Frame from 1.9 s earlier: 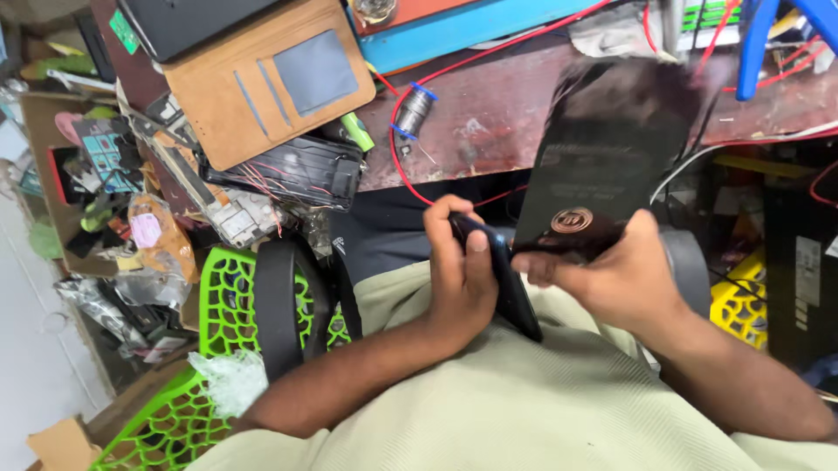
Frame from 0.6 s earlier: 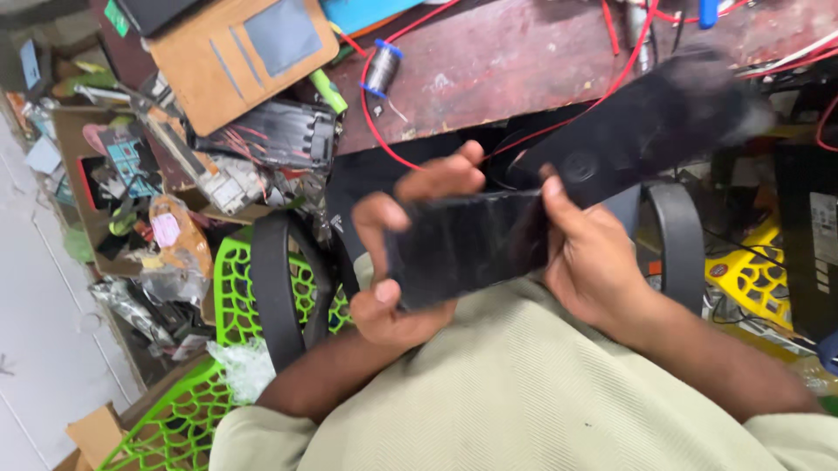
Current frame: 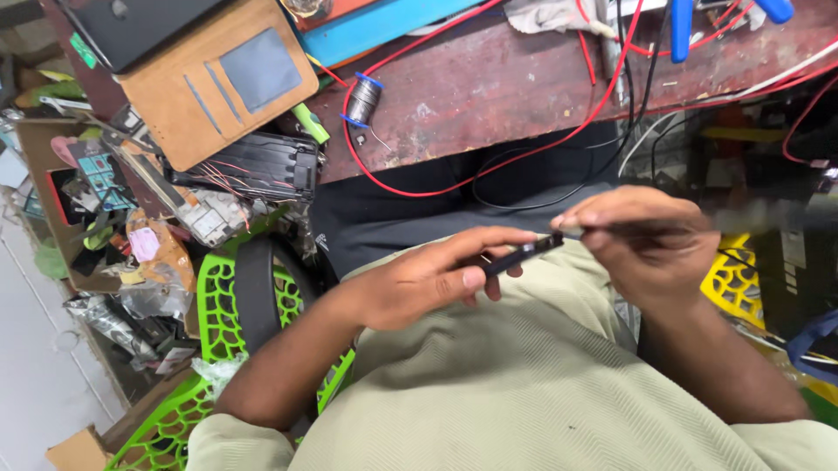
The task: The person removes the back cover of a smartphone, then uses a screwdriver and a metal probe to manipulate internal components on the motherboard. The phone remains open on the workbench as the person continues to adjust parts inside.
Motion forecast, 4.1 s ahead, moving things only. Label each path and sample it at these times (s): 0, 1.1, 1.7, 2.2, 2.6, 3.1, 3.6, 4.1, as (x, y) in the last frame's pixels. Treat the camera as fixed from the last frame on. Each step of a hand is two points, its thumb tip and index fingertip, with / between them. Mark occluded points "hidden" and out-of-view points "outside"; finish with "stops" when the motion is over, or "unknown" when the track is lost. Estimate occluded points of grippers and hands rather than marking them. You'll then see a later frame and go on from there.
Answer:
smartphone body: (513, 258) (506, 295) (464, 285) (442, 207) (466, 255) (474, 257) (486, 257) (495, 262)
dark blue phone back cover: (508, 264) (502, 300) (458, 293) (426, 217) (460, 255) (467, 256) stops
black screen protector sheet: (694, 222) (522, 402) (484, 346) hidden hidden hidden hidden hidden
left hand: (482, 278)/(527, 239) (499, 310)/(517, 265) (519, 234)/(531, 246) (398, 153)/(472, 132) (468, 215)/(479, 171) (478, 242)/(474, 188) (487, 241)/(472, 194) (489, 282)/(474, 199)
right hand: (582, 229)/(588, 219) (553, 309)/(541, 289) (527, 266)/(511, 254) outside (460, 251)/(458, 188) (477, 255)/(487, 212) (476, 259)/(497, 214) (490, 296)/(510, 245)

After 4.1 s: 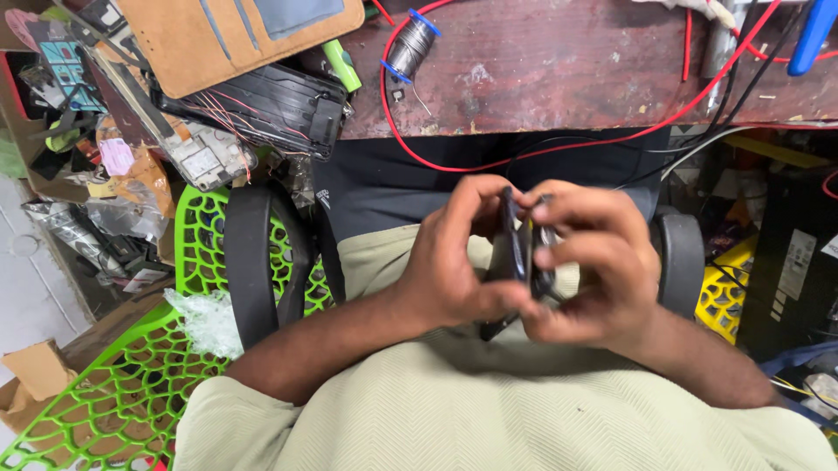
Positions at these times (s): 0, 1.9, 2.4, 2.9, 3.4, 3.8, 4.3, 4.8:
smartphone body: (530, 268) (504, 253) (509, 253) (501, 255) (522, 269) (529, 269) (545, 273) (498, 233)
dark blue phone back cover: (504, 259) (484, 251) (488, 251) (481, 247) (502, 270) (512, 272) (528, 286) (475, 235)
black screen protector sheet: hidden outside (665, 144) (675, 208) (677, 280) (690, 157) (702, 131) hidden
left hand: (526, 294)/(513, 189) (502, 272)/(513, 162) (512, 270)/(501, 164) (506, 276)/(493, 178) (526, 305)/(522, 221) (531, 306)/(531, 215) (535, 322)/(545, 229) (497, 240)/(488, 143)
right hand: (515, 302)/(553, 253) outside (554, 235)/(556, 221) (527, 271)/(544, 254) (552, 273)/(587, 277) (559, 262)/(573, 252) (575, 226)/(600, 202) unknown

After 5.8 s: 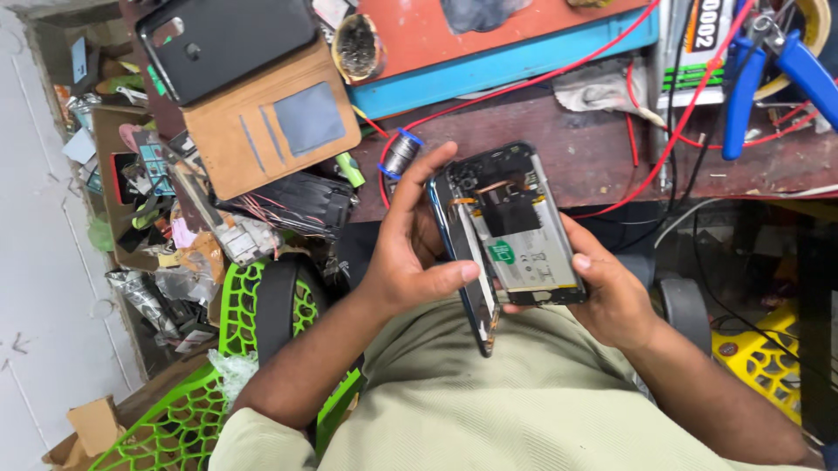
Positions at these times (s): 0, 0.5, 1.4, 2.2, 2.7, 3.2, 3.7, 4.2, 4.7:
smartphone body: (517, 225) (501, 304) (509, 330) (522, 289) (533, 208) (523, 194) (514, 157) (513, 150) (513, 150)
dark blue phone back cover: (462, 264) (464, 319) (475, 347) (428, 311) (456, 149) outside stops
left hand: (469, 271)/(449, 150) (484, 344)/(482, 238) (506, 393)/(500, 278) (445, 319)/(454, 189) (414, 106)/(417, 63) (448, 17)/outside (510, 207)/(517, 148) (523, 183)/(532, 127) (512, 187)/(527, 134)
right hand: (576, 257)/(527, 214) (543, 349)/(520, 299) (625, 358)/(551, 315) (542, 308)/(527, 286) (549, 224)/(534, 210) (513, 219)/(501, 211) (534, 186)/(513, 210) (541, 228)/(526, 219) (562, 176)/(563, 174)

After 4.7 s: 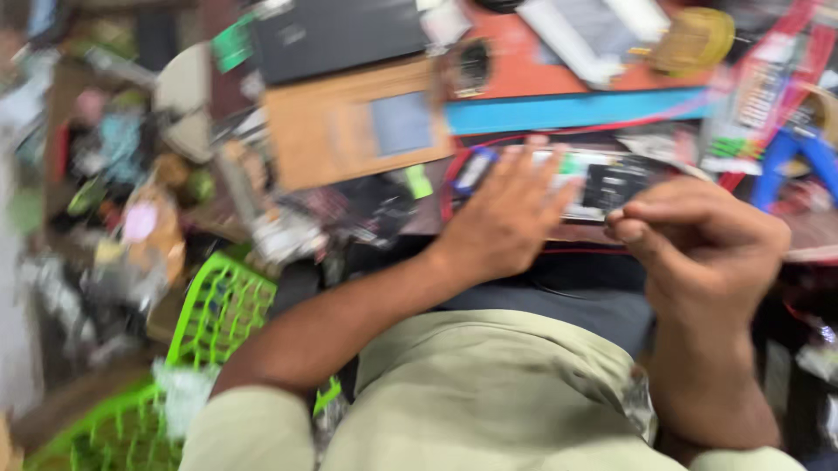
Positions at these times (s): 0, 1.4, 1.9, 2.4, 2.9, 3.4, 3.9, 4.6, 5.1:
blue precision screwdriver: hidden hidden hidden hidden (699, 251) (687, 244) (679, 251) (685, 233) (661, 248)
left hand: (546, 221)/(569, 175) (526, 225)/(552, 182) (535, 222)/(560, 180) (540, 223)/(556, 184) (546, 229)/(567, 197) (544, 229)/(565, 200) (545, 229)/(566, 198) stops
right hand: (627, 215)/(626, 213) (731, 169)/(743, 177) unknown

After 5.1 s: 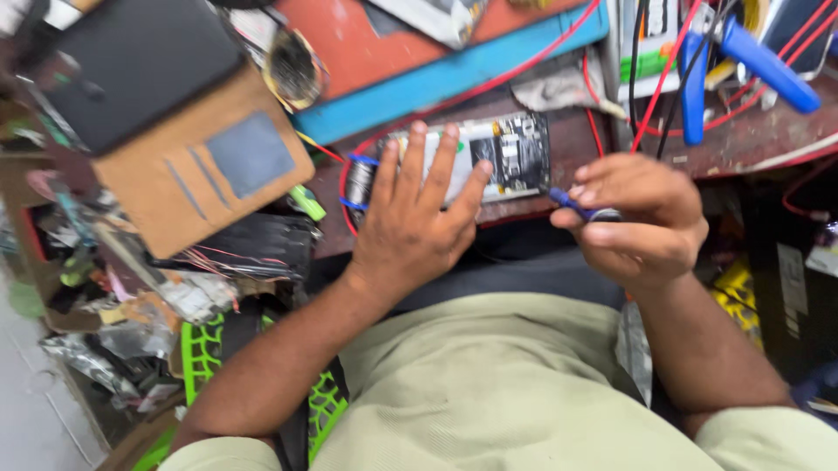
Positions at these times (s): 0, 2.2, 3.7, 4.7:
blue precision screwdriver: (580, 207) (585, 185) (619, 190) (547, 189)
right hand: (567, 214)/(604, 213) (566, 192)/(588, 193) (610, 190)/(677, 177) (518, 196)/(538, 190)

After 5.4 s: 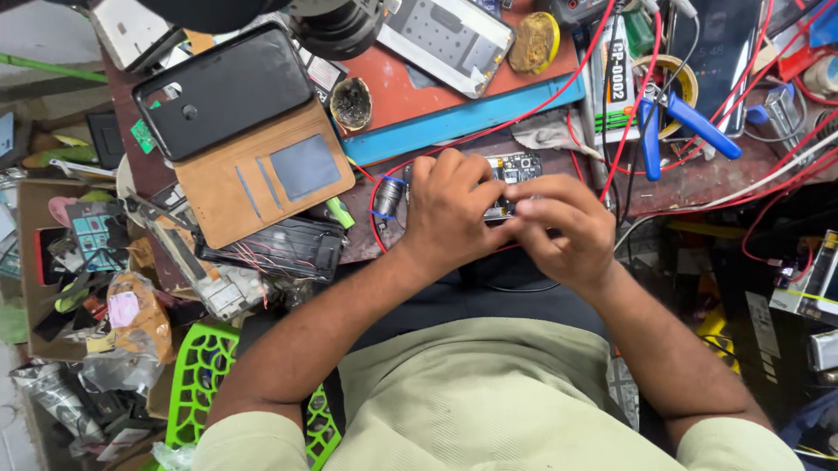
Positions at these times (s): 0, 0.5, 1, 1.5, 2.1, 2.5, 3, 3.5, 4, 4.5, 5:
blue precision screwdriver: (524, 205) (544, 197) (558, 205) (628, 168) (571, 181) (569, 176) (572, 171) (568, 173) (570, 172) (579, 166) (598, 160)
left hand: (525, 225)/(503, 195) (523, 236)/(507, 196) (512, 246)/(508, 197) (510, 235)/(503, 189) (513, 235)/(498, 175) (515, 235)/(501, 173) (531, 209)/(531, 195) (473, 75)/(461, 79) (515, 178)/(505, 170) (528, 200)/(523, 175) (532, 209)/(511, 157)
right hand: (515, 213)/(530, 200) (530, 208)/(555, 194) (534, 215)/(567, 206) (603, 171)/(683, 147) (547, 182)/(596, 166) (558, 176)/(593, 156) (562, 177)/(596, 155) (556, 172)/(593, 154) (570, 178)/(593, 159) (572, 176)/(619, 141) (587, 164)/(652, 130)

